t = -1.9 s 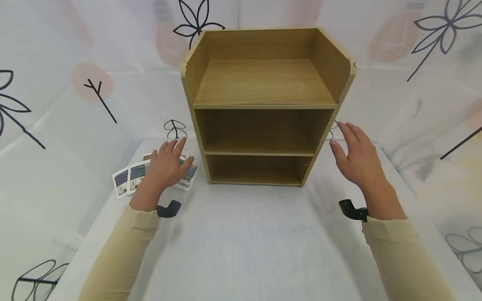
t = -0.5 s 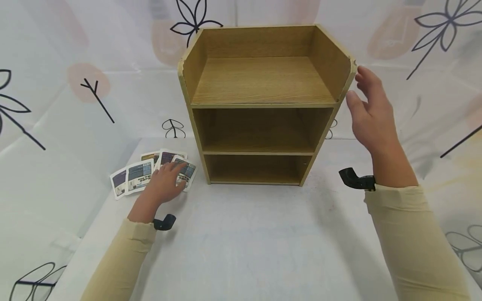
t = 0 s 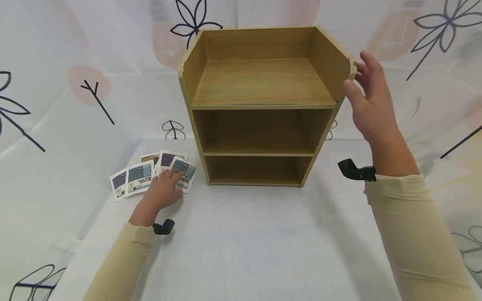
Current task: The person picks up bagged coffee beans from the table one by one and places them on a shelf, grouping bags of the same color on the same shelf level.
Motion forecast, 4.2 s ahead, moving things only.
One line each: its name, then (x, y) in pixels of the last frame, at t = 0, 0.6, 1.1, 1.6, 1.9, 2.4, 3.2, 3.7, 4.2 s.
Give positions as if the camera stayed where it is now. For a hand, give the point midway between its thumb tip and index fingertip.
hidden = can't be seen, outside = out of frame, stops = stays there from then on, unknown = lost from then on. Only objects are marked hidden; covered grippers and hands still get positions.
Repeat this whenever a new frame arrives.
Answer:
blue and white coffee bag: (182, 173) (183, 174) (184, 172) (182, 168) (177, 166) (174, 166) (170, 163) (175, 163) (187, 163)
left hand: (188, 182) (187, 182) (191, 178) (188, 173) (183, 171) (177, 170) (173, 167) (176, 164) (181, 163)
right hand: (362, 66) (352, 59) (351, 56) (350, 59) stops

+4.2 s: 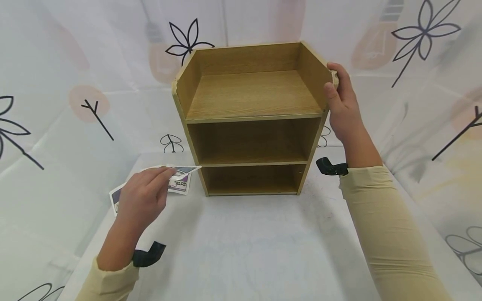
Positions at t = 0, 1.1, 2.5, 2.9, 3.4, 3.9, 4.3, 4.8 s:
blue and white coffee bag: (181, 172) (206, 159) (239, 142) (251, 135) (261, 129) (268, 119) (273, 117) (274, 113)
left hand: (177, 174) (200, 161) (232, 143) (245, 136) (253, 128) (263, 119) (272, 117) (280, 117)

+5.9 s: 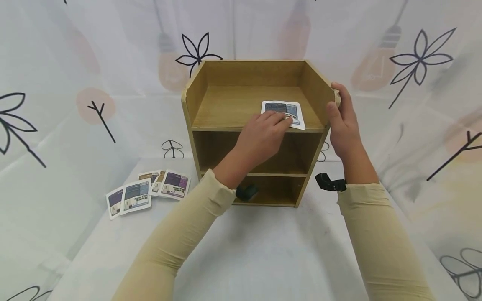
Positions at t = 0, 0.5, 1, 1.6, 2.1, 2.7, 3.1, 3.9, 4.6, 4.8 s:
left hand: (296, 125) (298, 119) (298, 117) (297, 115) (280, 123) (250, 135) (229, 144) (194, 155) (176, 164) (171, 166)

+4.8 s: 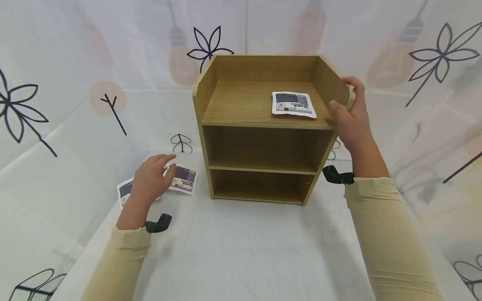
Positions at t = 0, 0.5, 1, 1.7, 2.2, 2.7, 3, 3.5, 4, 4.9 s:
blue and white coffee bag: (145, 188) (145, 188) (145, 188) (145, 188) (148, 186) (146, 184) (146, 183) (148, 179) (150, 173) (152, 164)
left hand: (180, 161) (174, 169) (165, 179) (161, 191) (160, 193) (159, 191) (155, 188) (150, 181) (149, 173) (144, 160)

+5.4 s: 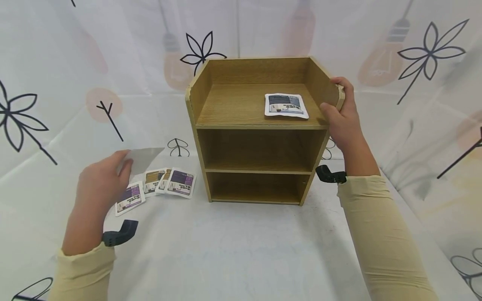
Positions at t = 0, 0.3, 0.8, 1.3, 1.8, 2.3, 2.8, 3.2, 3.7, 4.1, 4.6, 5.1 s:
blue and white coffee bag: (141, 160) (139, 155) (139, 148) (146, 138) (165, 129) (189, 123) (214, 113) (224, 111) (232, 114) (233, 115) (234, 114) (234, 107)
left hand: (135, 157) (132, 151) (127, 146) (131, 137) (154, 130) (176, 126) (200, 118) (217, 113) (231, 116) (234, 118) (241, 123) (245, 117)

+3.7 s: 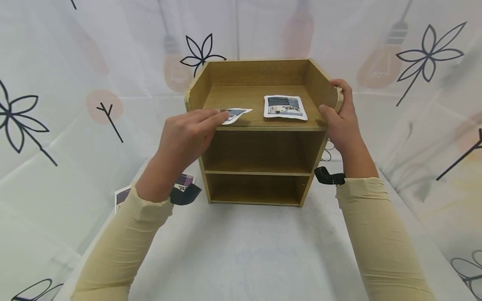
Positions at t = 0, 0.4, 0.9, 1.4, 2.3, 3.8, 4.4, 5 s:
blue and white coffee bag: (230, 115) (232, 117) (234, 115) (233, 109) (232, 105) stops
left hand: (230, 117) (233, 120) (240, 124) (244, 119) (246, 114) (216, 131) (198, 139) (190, 143)
right hand: (334, 92) (335, 92) (335, 91) (335, 91) (334, 91) (326, 107) (333, 102) (341, 97)

